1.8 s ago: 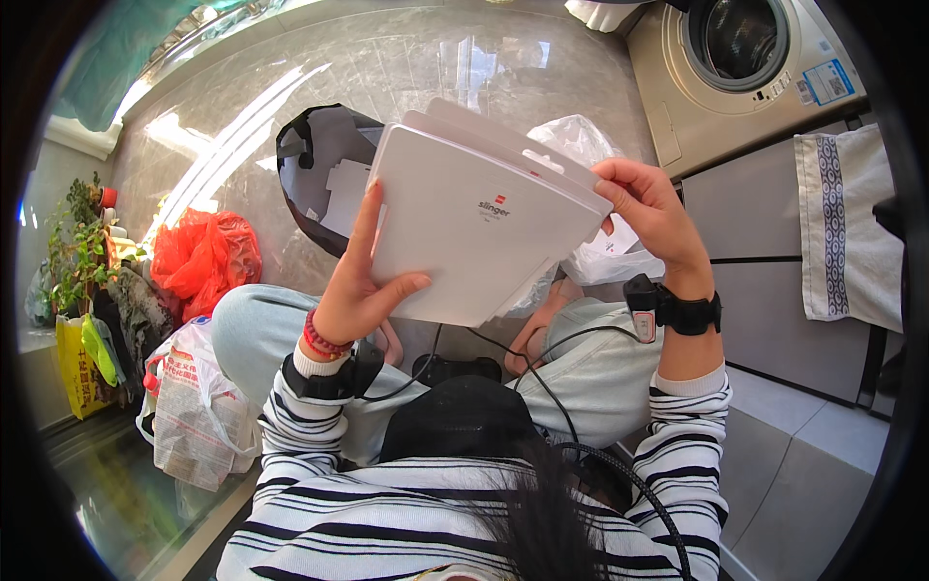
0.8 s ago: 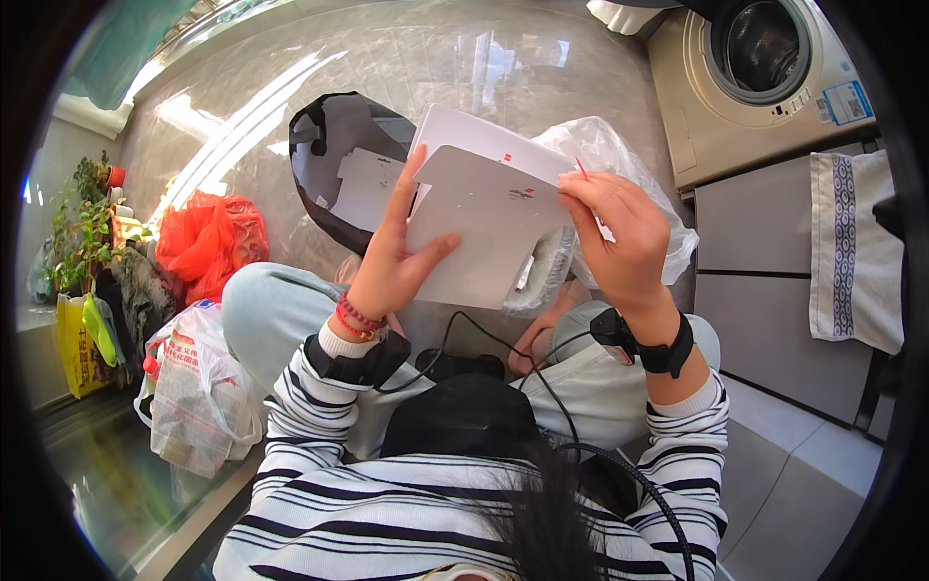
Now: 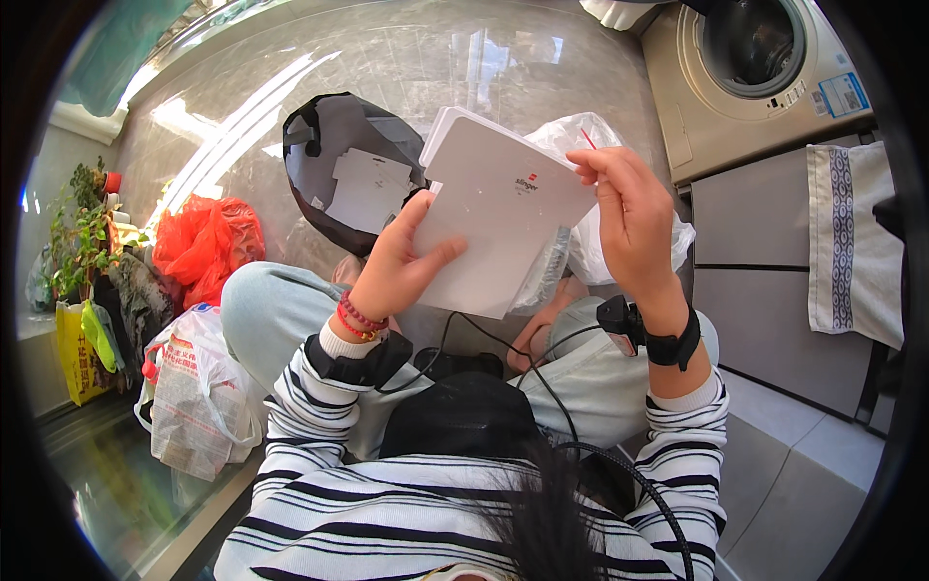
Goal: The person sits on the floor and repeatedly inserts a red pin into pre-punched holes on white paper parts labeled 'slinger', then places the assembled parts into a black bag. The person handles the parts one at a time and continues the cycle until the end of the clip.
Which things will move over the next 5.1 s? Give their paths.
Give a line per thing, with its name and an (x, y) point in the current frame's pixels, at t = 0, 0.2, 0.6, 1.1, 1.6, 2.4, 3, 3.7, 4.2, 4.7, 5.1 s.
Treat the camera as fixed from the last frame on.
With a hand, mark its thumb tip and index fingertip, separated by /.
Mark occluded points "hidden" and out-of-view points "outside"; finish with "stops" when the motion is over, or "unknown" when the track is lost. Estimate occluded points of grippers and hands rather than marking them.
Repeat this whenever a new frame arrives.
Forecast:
stack of white slinger cards: (496, 215) (493, 223) (489, 232) (485, 222) (435, 179) (490, 202) (500, 223) (511, 236) (512, 235) (456, 265) (410, 299)
red pin: (589, 141) (561, 158) hidden hidden hidden hidden hidden hidden hidden hidden hidden
small bunch of white slinger cards: hidden hidden hidden hidden hidden hidden (578, 130) (527, 145) (524, 152) (471, 187) (426, 120)
left hand: (461, 244)/(459, 202) (462, 253)/(465, 211) (460, 260)/(467, 219) (446, 250)/(449, 202) (422, 204)/(409, 170) (452, 237)/(448, 195) (456, 269)/(413, 158) (454, 274)/(438, 187) (453, 278)/(438, 186) (403, 299)/(387, 247) (369, 342)/(362, 300)
right hand: (588, 173)/(573, 154) (557, 194)/(552, 172) (550, 222)/(541, 204) (593, 167)/(590, 160) (493, 247)/(469, 219) (578, 178)/(588, 159) (649, 160)/(636, 147) (598, 186)/(579, 181) (600, 195)/(583, 201) (524, 238)/(520, 221) (455, 118)/(461, 114)

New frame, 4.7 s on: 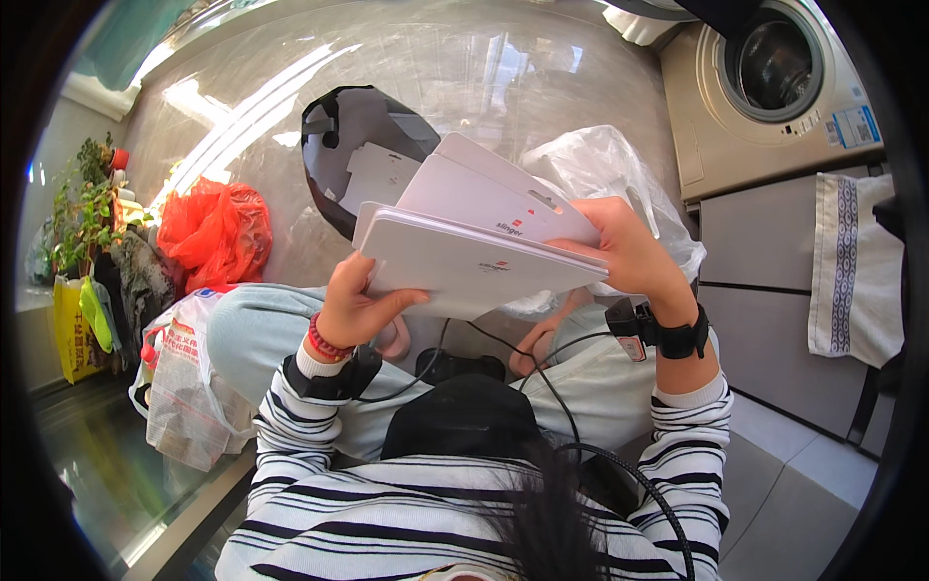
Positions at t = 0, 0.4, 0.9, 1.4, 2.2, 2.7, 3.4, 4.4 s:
stack of white slinger cards: (479, 269) (428, 299) (412, 296) (418, 231) (540, 208) (536, 204) (542, 203) (533, 201)
red pin: hidden hidden hidden hidden (642, 175) (597, 185) (530, 201) (589, 194)
small bunch of white slinger cards: (493, 192) (449, 120) (392, 169) (382, 185) stops
left hand: (423, 299)/(412, 246) (383, 340)/(379, 297) (376, 343)/(373, 295) (392, 283)/(367, 217) (512, 231)/(476, 152) (510, 231)/(500, 180) (520, 236)/(514, 188) (508, 229)/(497, 182)
right hand: (549, 247)/(545, 230) (484, 121)/(489, 118) (403, 168)/(417, 166) (493, 130)/(489, 132) (625, 196)/(624, 178) (586, 204)/(575, 189) (535, 209)/(548, 214) (599, 202)/(605, 204)

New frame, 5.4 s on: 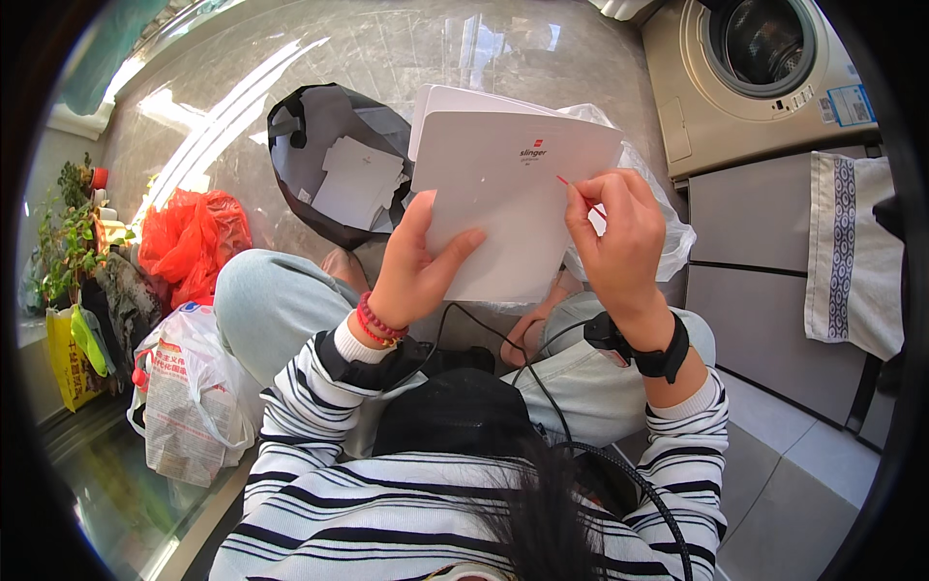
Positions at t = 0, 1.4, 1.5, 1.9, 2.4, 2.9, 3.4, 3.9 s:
stack of white slinger cards: (508, 196) (498, 196) (501, 198) (496, 188) (482, 186) (490, 194) (504, 211) (506, 212)
red pin: (565, 182) (553, 190) (555, 193) (555, 196) (542, 204) (578, 217) (612, 231) (618, 231)
left hand: (477, 239)/(468, 191) (469, 247)/(461, 194) (471, 248)/(463, 195) (468, 231)/(454, 178) (460, 220)/(448, 177) (460, 228)/(455, 186) (462, 243)/(455, 197) (464, 243)/(461, 197)
right hand: (570, 193)/(584, 197) (560, 200)/(569, 198) (559, 201)/(568, 199) (563, 207)/(577, 208) (552, 207)/(571, 209) (596, 172)/(609, 150) (572, 231)/(551, 203) (566, 236)/(561, 193)

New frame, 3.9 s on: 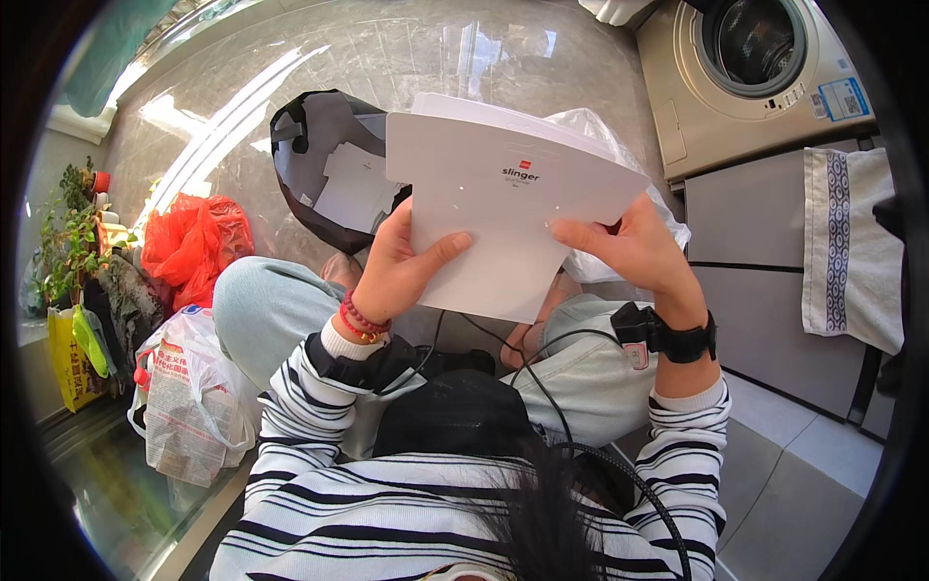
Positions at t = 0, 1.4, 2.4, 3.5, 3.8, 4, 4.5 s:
stack of white slinger cards: (502, 211) (474, 249) (458, 228) (482, 235) (476, 224) (462, 203) (464, 203)
left hand: (462, 241)/(459, 197) (444, 273)/(451, 239) (421, 249)/(420, 208) (432, 266)/(429, 200) (428, 254)/(424, 194) (428, 238)/(420, 184) (439, 234)/(418, 176)
right hand: (560, 232)/(556, 192) (522, 227)/(514, 212) (582, 175)/(581, 170) (587, 177)/(571, 173) (583, 166)/(572, 148) (561, 172)/(561, 141) (550, 183)/(550, 151)

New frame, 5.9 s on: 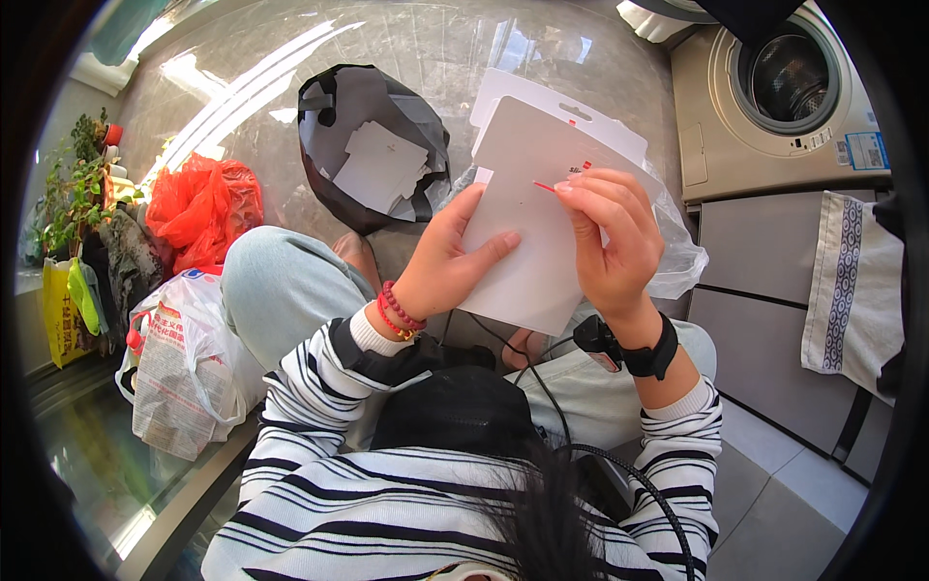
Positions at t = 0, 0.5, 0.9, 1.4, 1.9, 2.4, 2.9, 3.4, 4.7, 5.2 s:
stack of white slinger cards: (540, 215) (545, 217) (533, 200) (526, 199) (538, 232) (523, 242) (503, 230) (514, 234) (497, 185) (489, 184)
red pin: (546, 187) (587, 187) (621, 188) (599, 201) hidden hidden hidden hidden hidden hidden
left hand: (517, 242)/(516, 188) (517, 246)/(521, 196) (497, 227)/(495, 180) (491, 224)/(488, 178) (499, 249)/(506, 208) (481, 257)/(494, 227) (458, 246)/(469, 209) (467, 248)/(461, 177) (462, 215)/(460, 175) (456, 206)/(436, 155)
right hand: (564, 200)/(561, 190) (555, 218)/(550, 204) (627, 204)/(637, 206) (617, 205)/(618, 203) (623, 202)/(620, 182) (588, 230)/(579, 215) (591, 216)/(586, 220) (712, 160)/(717, 149) (599, 183)/(610, 147) (603, 185)/(614, 163)

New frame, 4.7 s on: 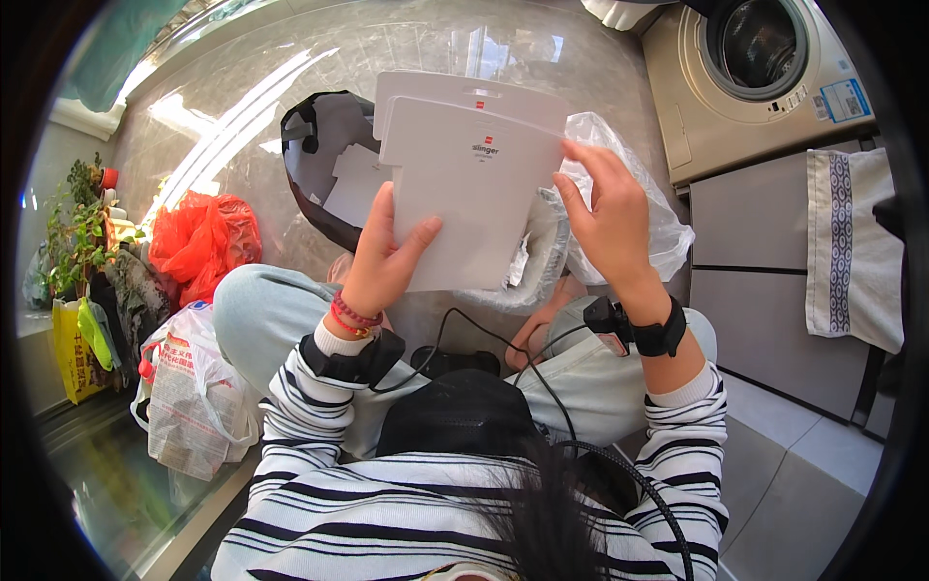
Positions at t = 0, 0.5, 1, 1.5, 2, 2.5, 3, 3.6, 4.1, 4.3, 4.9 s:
stack of white slinger cards: (464, 189) (456, 189) (465, 192) (497, 192) (494, 190) (504, 193) (490, 198) (492, 198) (493, 197) (492, 197) (502, 208)
red pin: hidden hidden (647, 165) (481, 199) (483, 199) (484, 202) (533, 190) (548, 189) stops
left hand: (435, 221)/(429, 185) (429, 214)/(405, 169) (434, 223)/(425, 179) (462, 222)/(456, 187) (467, 221)/(460, 188) (473, 233)/(467, 189) (459, 226)/(453, 183) (457, 227)/(451, 181) (457, 228)/(451, 183) (456, 230)/(452, 185) (460, 239)/(459, 200)
right hand: (565, 174)/(571, 136) (567, 174)/(575, 152) (613, 146)/(601, 143) (500, 205)/(496, 197) (505, 211)/(503, 208) (501, 210)/(507, 211) (544, 205)/(555, 202) (561, 203)/(574, 207) stops

